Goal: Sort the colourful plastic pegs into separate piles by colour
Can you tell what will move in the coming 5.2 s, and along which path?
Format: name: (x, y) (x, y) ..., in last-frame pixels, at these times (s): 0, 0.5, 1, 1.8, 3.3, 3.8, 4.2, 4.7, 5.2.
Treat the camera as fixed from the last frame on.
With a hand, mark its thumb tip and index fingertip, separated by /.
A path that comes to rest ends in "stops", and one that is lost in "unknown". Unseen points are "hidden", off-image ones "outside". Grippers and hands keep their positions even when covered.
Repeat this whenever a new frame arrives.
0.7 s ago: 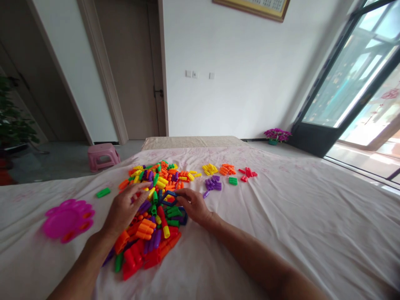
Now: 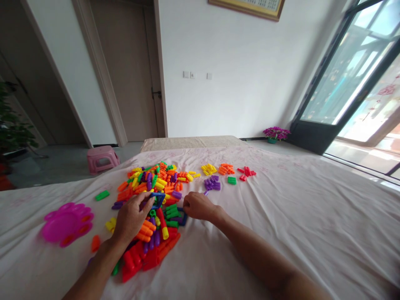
blue square frame tile: (158, 199) (160, 201) (160, 200) (164, 197) hidden (98, 204) stops
blue square frame tile: (181, 217) (181, 217) (180, 214) (167, 214) hidden (104, 217) stops
green double peg: (172, 212) (172, 212) (172, 212) hidden (173, 213) (191, 181) (227, 178) (229, 180) (232, 182)
left hand: (153, 198)/(153, 195) (155, 201)/(155, 197) (155, 202)/(156, 197) (163, 201)/(165, 200) unknown
right hand: (188, 207)/(187, 208) (188, 204)/(184, 203) (187, 204)/(184, 205) (172, 203)/(174, 201) (176, 219)/(175, 216) (194, 182)/(192, 179) (229, 174)/(226, 175) (225, 175)/(223, 172) (178, 232)/(172, 221)

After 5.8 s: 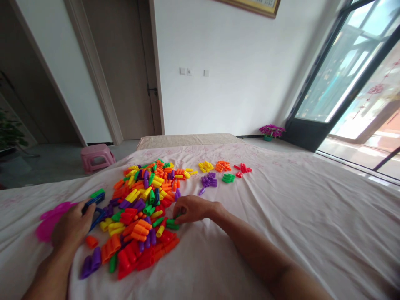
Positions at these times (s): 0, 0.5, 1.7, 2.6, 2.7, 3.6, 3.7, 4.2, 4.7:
right hand: (177, 225)/(175, 220) (183, 220)/(176, 219) (179, 222)/(171, 221) (177, 226)/(169, 222) (178, 225)/(169, 222) (176, 225)/(168, 221) stops

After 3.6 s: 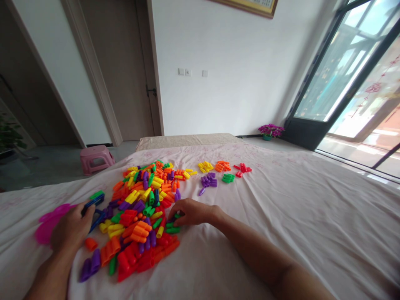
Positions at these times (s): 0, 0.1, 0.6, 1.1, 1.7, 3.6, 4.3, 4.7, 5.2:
bunch of green pegs: (173, 226) (173, 226) (173, 226) (170, 226) (170, 226) (170, 226) (175, 206) (204, 177) (225, 174)
right hand: (176, 226)/(168, 222) (177, 226)/(168, 222) (177, 224)/(168, 222) (174, 225)/(166, 221) (174, 217)/(168, 217) (186, 192)/(183, 191) (177, 210)/(174, 206) (204, 174)/(203, 172) (223, 174)/(223, 173)

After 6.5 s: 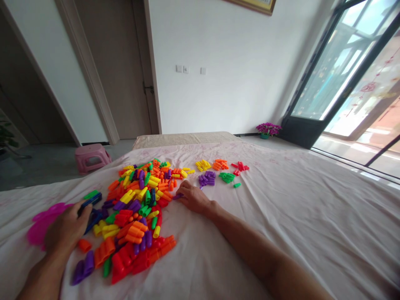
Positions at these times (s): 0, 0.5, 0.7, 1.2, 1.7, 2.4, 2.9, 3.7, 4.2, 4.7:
purple double peg: (178, 196) (189, 184) (191, 189) hidden hidden (192, 187) stops
yellow peg: (157, 232) (157, 232) (157, 232) (157, 232) (157, 232) (157, 231) (160, 206) (178, 183) stops
red peg: (159, 221) (159, 221) (159, 221) (159, 221) (159, 221) hidden hidden (176, 191) (179, 190) (188, 183)
right hand: (179, 199)/(177, 196) (189, 184)/(189, 182) (189, 185)/(187, 184) (185, 192)/(182, 193) (187, 190)/(185, 191) (160, 233)/(152, 224) (164, 213)/(164, 210) (178, 187)/(178, 189) (180, 184)/(180, 191) (182, 183)/(181, 187)

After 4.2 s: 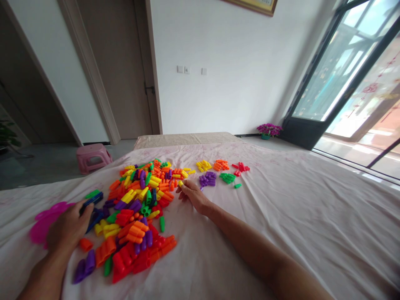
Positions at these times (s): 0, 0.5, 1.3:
yellow peg: (181, 183) (181, 182) (178, 199)
red peg: (179, 190) (189, 183) (200, 174)
right hand: (181, 184)/(181, 192) (182, 184)/(182, 187) (198, 179)/(196, 171)

